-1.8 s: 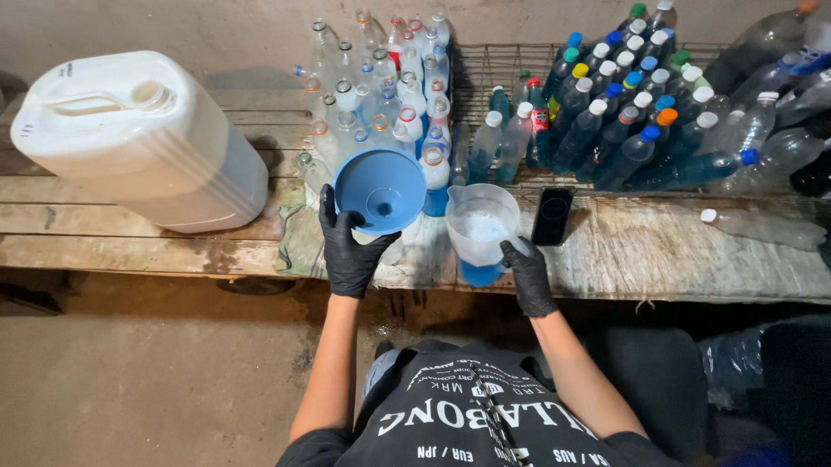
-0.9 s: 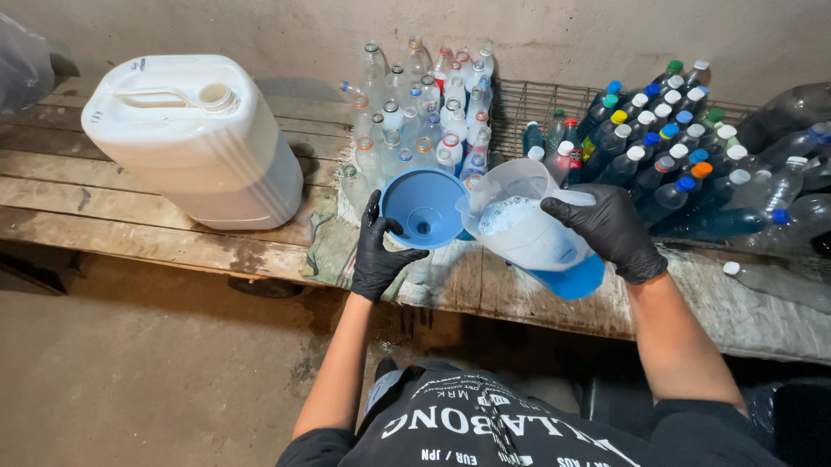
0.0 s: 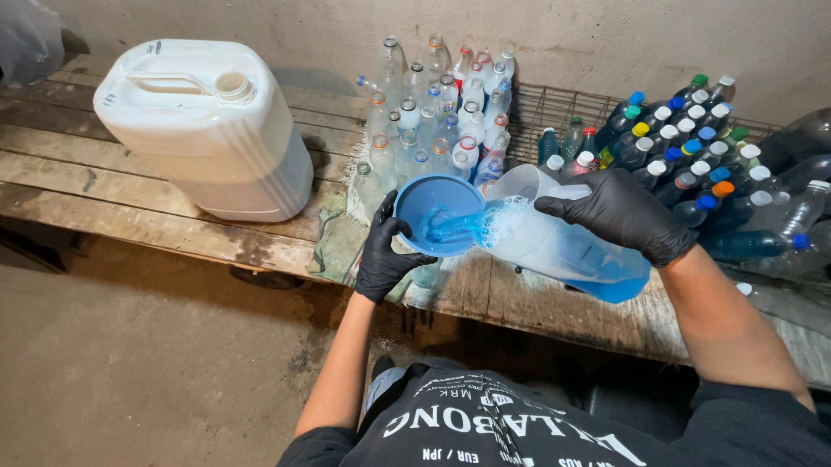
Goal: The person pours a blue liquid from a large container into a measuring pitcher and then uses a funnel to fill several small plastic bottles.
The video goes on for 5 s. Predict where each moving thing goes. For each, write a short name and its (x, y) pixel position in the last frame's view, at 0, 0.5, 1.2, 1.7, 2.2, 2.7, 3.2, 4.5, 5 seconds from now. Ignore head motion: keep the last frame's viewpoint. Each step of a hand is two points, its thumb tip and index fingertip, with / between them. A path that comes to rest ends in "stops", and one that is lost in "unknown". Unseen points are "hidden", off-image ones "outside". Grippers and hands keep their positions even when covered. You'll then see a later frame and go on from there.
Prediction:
clear measuring pitcher: (556, 236) (561, 244) (566, 249) (567, 247) (561, 247) (552, 248) (552, 247) (530, 234) (502, 249)
right hand: (529, 198)/(541, 197) (530, 201)/(547, 202) (529, 202)/(552, 203) (532, 202)/(555, 207) (531, 200)/(552, 206) (531, 201)/(547, 205) (529, 204)/(549, 208) (559, 225)/(562, 239) (533, 251)/(522, 269)

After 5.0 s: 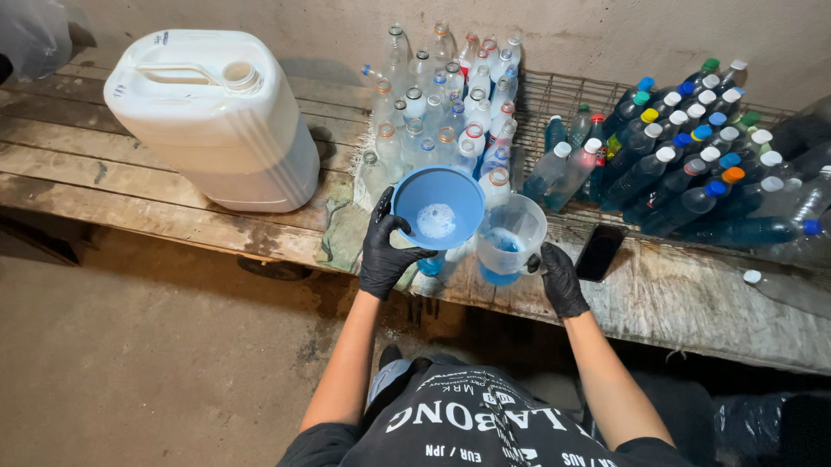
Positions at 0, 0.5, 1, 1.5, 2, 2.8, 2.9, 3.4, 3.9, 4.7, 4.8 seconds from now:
blue plastic funnel: (438, 208) (440, 207) (444, 206) (455, 205) (489, 207) (539, 223) (539, 223) (529, 216) (513, 211) (451, 190) (447, 191)
clear measuring pitcher: (509, 239) (507, 246) (471, 221) stops
small clear plastic bottle: (431, 263) (431, 263) (431, 263) (423, 250) (434, 247) (461, 191) (459, 186) (428, 166) stops
small clear bottle with blue neck ring: (427, 154) (427, 154) (427, 154) (427, 154) (427, 154) (427, 154) (427, 154) (427, 154) (415, 169) (410, 230) (408, 237)
left hand: (437, 246)/(408, 230) (438, 249)/(408, 230) (437, 251)/(411, 205) (434, 249)/(409, 186) (459, 251)/(454, 231) (484, 198)/(488, 180) (482, 196)/(486, 176) (458, 185)/(459, 157) (439, 178)/(433, 171) (428, 232)/(425, 201) (428, 236)/(426, 209)
right hand: (540, 241)/(528, 260) (529, 266)/(528, 269) (523, 252)/(558, 234) (463, 244)/(474, 229) (481, 242)/(499, 240) (529, 257)/(539, 256) (526, 260)/(539, 259) (517, 249)/(530, 250) (506, 245)/(519, 244) (454, 224)/(471, 217) (455, 228)/(466, 217)

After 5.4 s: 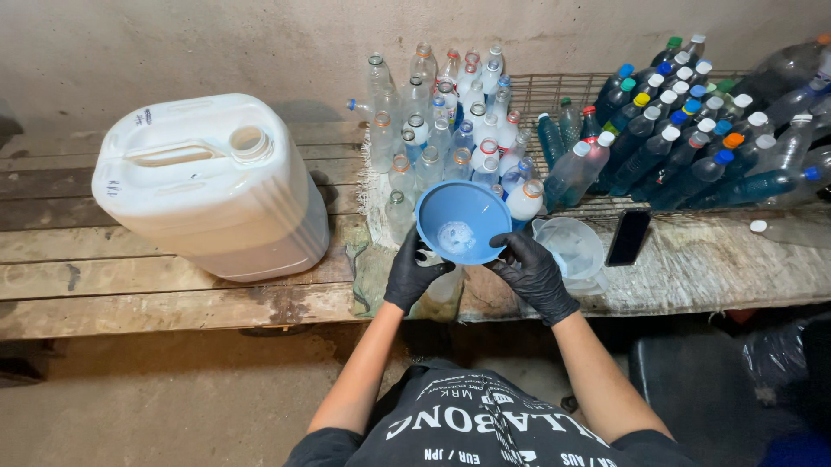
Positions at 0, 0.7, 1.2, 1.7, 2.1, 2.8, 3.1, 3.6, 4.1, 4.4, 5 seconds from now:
blue plastic funnel: (464, 223) (443, 225) (436, 225) (433, 226) (446, 225) (462, 232) (463, 232) (462, 232) (459, 230) stops
clear measuring pitcher: (569, 252) (569, 252) (555, 257) (553, 267) (566, 262) (570, 258) (579, 256) (581, 245) stops
left hand: (456, 265)/(433, 229) (440, 265)/(411, 237) (434, 266)/(403, 244) (429, 265)/(398, 244) (440, 265)/(411, 237) (452, 273)/(426, 245) (453, 273)/(428, 247) (453, 273)/(427, 247) (449, 271)/(424, 247) (448, 267)/(422, 248) (443, 265)/(420, 249)
right hand: (484, 260)/(493, 241) (580, 252)/(602, 234) (575, 276)/(585, 269) (579, 273)/(584, 262) (616, 251)/(631, 240) (588, 218)/(597, 192) (577, 218)/(589, 193) (577, 212)/(586, 188) (575, 213)/(581, 179) (576, 210)/(582, 177) (572, 210)/(586, 171)

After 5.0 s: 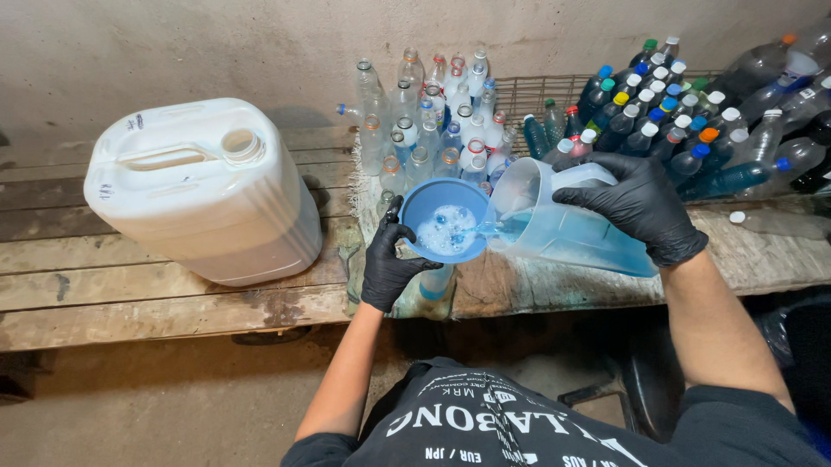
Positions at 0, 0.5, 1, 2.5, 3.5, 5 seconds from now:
blue plastic funnel: (447, 221) (446, 222) (446, 221) (445, 222) (446, 223) (531, 234)
clear measuring pitcher: (566, 218) (567, 219) (567, 214) (537, 248) (499, 260) (499, 260)
small clear bottle with blue neck ring: (435, 282) (435, 282) (435, 282) (435, 282) (435, 282) (448, 254)
left hand: (436, 257)/(413, 242) (438, 259)/(412, 244) (437, 259)/(412, 241) (442, 257)/(409, 236) (442, 263)/(413, 237) (463, 244)/(455, 225)
right hand: (559, 196)/(572, 158) (556, 198)/(565, 161) (551, 195)/(550, 164) (581, 225)/(581, 231) (542, 247)/(567, 230) (540, 266)/(547, 256)

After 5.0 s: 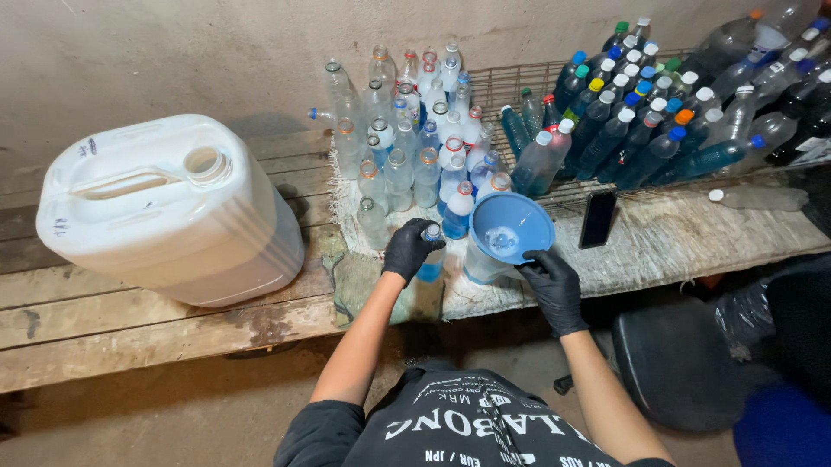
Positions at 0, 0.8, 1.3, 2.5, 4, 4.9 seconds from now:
small clear bottle with blue neck ring: (430, 254) (415, 187) (395, 65) (388, 19) (416, 16) (411, 10)
clear bottle with red label: (409, 69) (409, 69) (409, 69) (417, 0) outside outside
left hand: (444, 243)/(435, 225) (433, 170)/(419, 149) (407, 43)/(391, 22) (391, 8)/outside (420, 1)/outside outside
right hand: (521, 261)/(528, 251) (491, 192)/(494, 171) (430, 74)/(433, 67) outside outside outside

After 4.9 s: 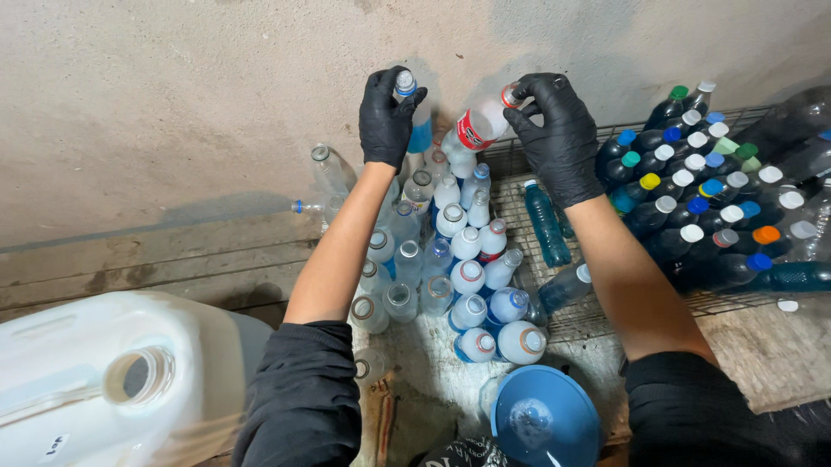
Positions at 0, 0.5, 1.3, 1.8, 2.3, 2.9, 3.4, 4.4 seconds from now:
small clear bottle with blue neck ring: (414, 118) (417, 138) (418, 152) (421, 173) (425, 201) stops
clear bottle with red label: (482, 123) (480, 136) (480, 161) (525, 349) outside outside outside outside
left hand: (423, 89)/(407, 72) (421, 121)/(414, 108) (418, 148)/(406, 118) (446, 174)/(450, 145) outside/(541, 413) outside outside outside/(632, 461)
right hand: (514, 110)/(513, 93) (506, 126)/(506, 106) (493, 149)/(498, 133) (540, 247)/(543, 237) outside outside outside outside

